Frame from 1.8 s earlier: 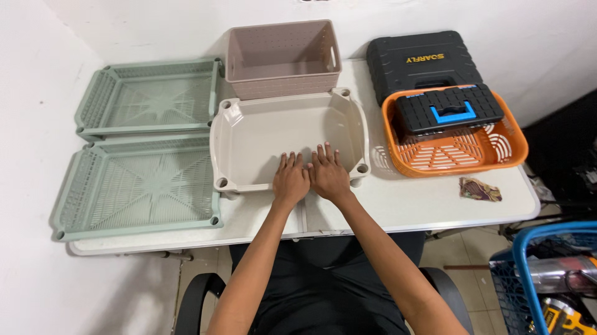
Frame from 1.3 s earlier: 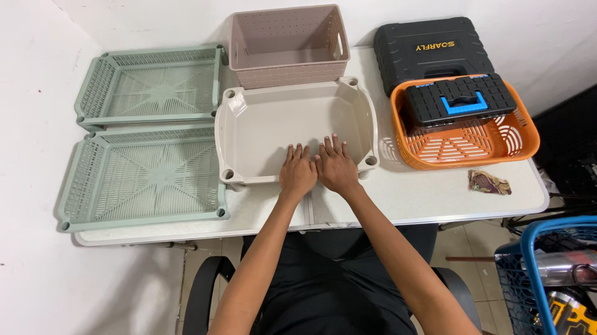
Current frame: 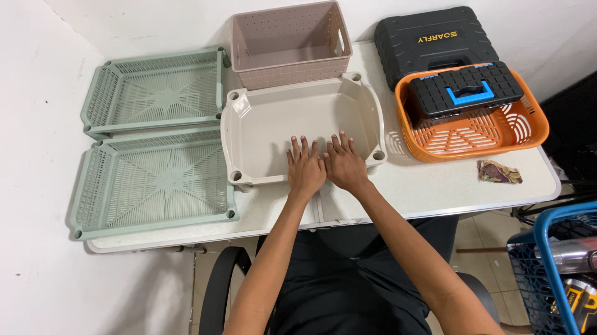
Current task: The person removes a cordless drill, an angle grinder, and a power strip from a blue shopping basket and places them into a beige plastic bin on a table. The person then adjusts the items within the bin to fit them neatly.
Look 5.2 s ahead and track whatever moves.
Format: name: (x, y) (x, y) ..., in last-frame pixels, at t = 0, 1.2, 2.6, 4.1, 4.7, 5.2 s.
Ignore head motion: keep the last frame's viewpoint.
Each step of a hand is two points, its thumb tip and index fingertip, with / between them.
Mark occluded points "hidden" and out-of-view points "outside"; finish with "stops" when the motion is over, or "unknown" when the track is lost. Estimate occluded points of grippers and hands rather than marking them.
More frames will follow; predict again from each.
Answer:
yellow and black cordless drill: (582, 303) (582, 303) (582, 303) (582, 284) outside outside
left hand: (321, 157)/(314, 142) (379, 155)/(382, 140) outside (596, 324)/outside outside outside
right hand: (326, 155)/(331, 142) (384, 159)/(389, 143) outside outside outside outside

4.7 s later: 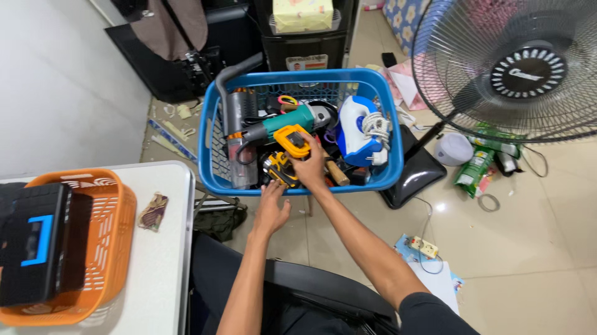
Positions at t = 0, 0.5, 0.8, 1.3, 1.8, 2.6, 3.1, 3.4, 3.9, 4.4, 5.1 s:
yellow and black cordless drill: (286, 160) (295, 155) (300, 155) (304, 158) (295, 150) (110, 298) outside outside outside outside outside
left hand: (287, 201)/(284, 183) (288, 196)/(282, 179) (290, 196)/(281, 178) (280, 182)/(272, 177) (271, 181)/(265, 178) outside outside outside outside outside outside
right hand: (286, 154)/(301, 133) (295, 142)/(316, 119) (303, 135)/(326, 117) (311, 131)/(329, 121) (285, 124)/(304, 107) (75, 311)/(83, 279) outside outside outside outside outside

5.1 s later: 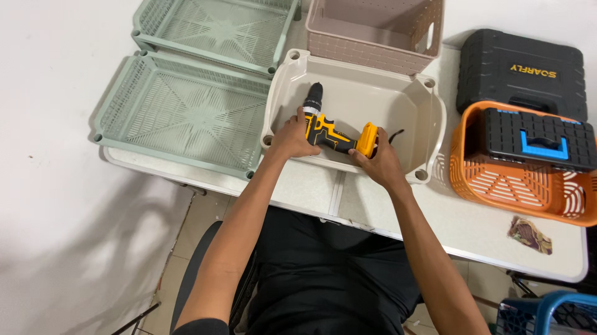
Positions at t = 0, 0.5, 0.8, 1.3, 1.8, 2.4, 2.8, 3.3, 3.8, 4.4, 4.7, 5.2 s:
yellow and black cordless drill: (332, 136) (332, 135) (331, 134) (318, 127) stops
left hand: (316, 153)/(297, 107) (285, 124)/(263, 96) (282, 133)/(266, 102) (287, 134)/(264, 102) (289, 134)/(262, 101) (293, 132)/(262, 103) (291, 132)/(262, 104) (310, 143)/(308, 120) (300, 137)/(308, 117) stops
right hand: (349, 151)/(379, 126) (355, 156)/(375, 134) (351, 154)/(372, 134) (340, 144)/(361, 119) (335, 141)/(355, 118) (340, 148)/(354, 123) (353, 160)/(356, 142) (351, 155)/(361, 135) (350, 159)/(355, 144) (353, 159)/(355, 140) (357, 157)/(358, 148) (370, 151)/(372, 149)

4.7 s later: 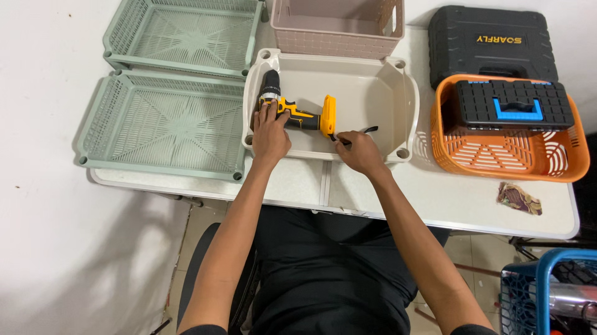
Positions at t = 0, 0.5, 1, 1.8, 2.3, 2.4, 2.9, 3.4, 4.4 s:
left hand: (281, 131)/(287, 112) (283, 135)/(286, 114) (290, 130)/(286, 114) (291, 132)/(291, 127) (287, 133)/(291, 129) (287, 132)/(290, 129) (284, 135)/(290, 131) (284, 131)/(288, 127) (284, 135)/(285, 118)
right hand: (337, 144)/(337, 135) (349, 137)/(351, 134) (314, 146)/(313, 142) (310, 139)/(307, 130) (315, 138)/(326, 106) stops

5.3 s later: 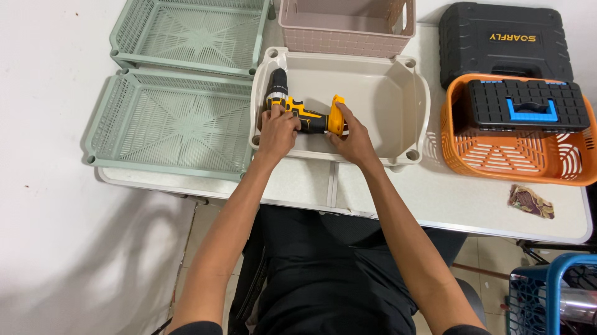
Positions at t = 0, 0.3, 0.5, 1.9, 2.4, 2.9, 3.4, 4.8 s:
left hand: (293, 132)/(297, 128) (286, 128)/(289, 103) (287, 126)/(289, 100) (309, 139)/(305, 113) (325, 138)/(312, 113) (328, 135)/(326, 115) (320, 137)/(321, 126) (503, 223)/(524, 217)
right hand: (328, 136)/(338, 103) (327, 138)/(338, 103) (327, 137)/(337, 103) (330, 143)/(342, 109) (335, 162)/(353, 137) (331, 165)/(350, 145) (331, 165)/(351, 148) (504, 234)/(511, 220)

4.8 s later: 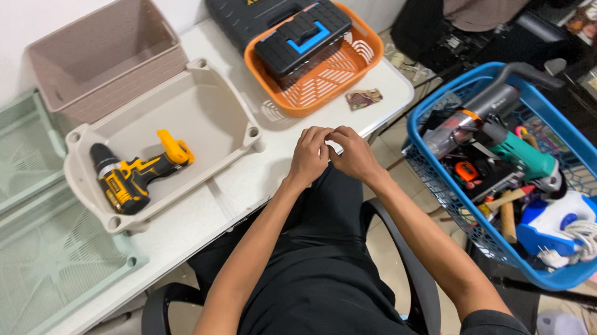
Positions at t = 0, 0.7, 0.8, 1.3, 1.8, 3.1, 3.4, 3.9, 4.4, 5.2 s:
teal angle grinder: (521, 154) (521, 154) (521, 154) (521, 154) (521, 154) (521, 154) (521, 154) (531, 146) (551, 142) (552, 115)
left hand: (324, 143)/(330, 130) (424, 168)/(434, 159) (433, 171)/(444, 161) (456, 181)/(471, 172) (456, 183)/(468, 172) (467, 152)/(473, 145) (469, 154)/(476, 147) (471, 147)/(477, 140) (466, 142)/(474, 133) (506, 149)/(510, 107)
right hand: (330, 150)/(326, 137) (434, 163)/(434, 161) (450, 164)/(450, 163) (509, 191)/(509, 190) (497, 190)/(499, 191) (564, 180)/(541, 177) (588, 170)/(548, 180) (579, 189)/(562, 185) outside/(589, 181) outside

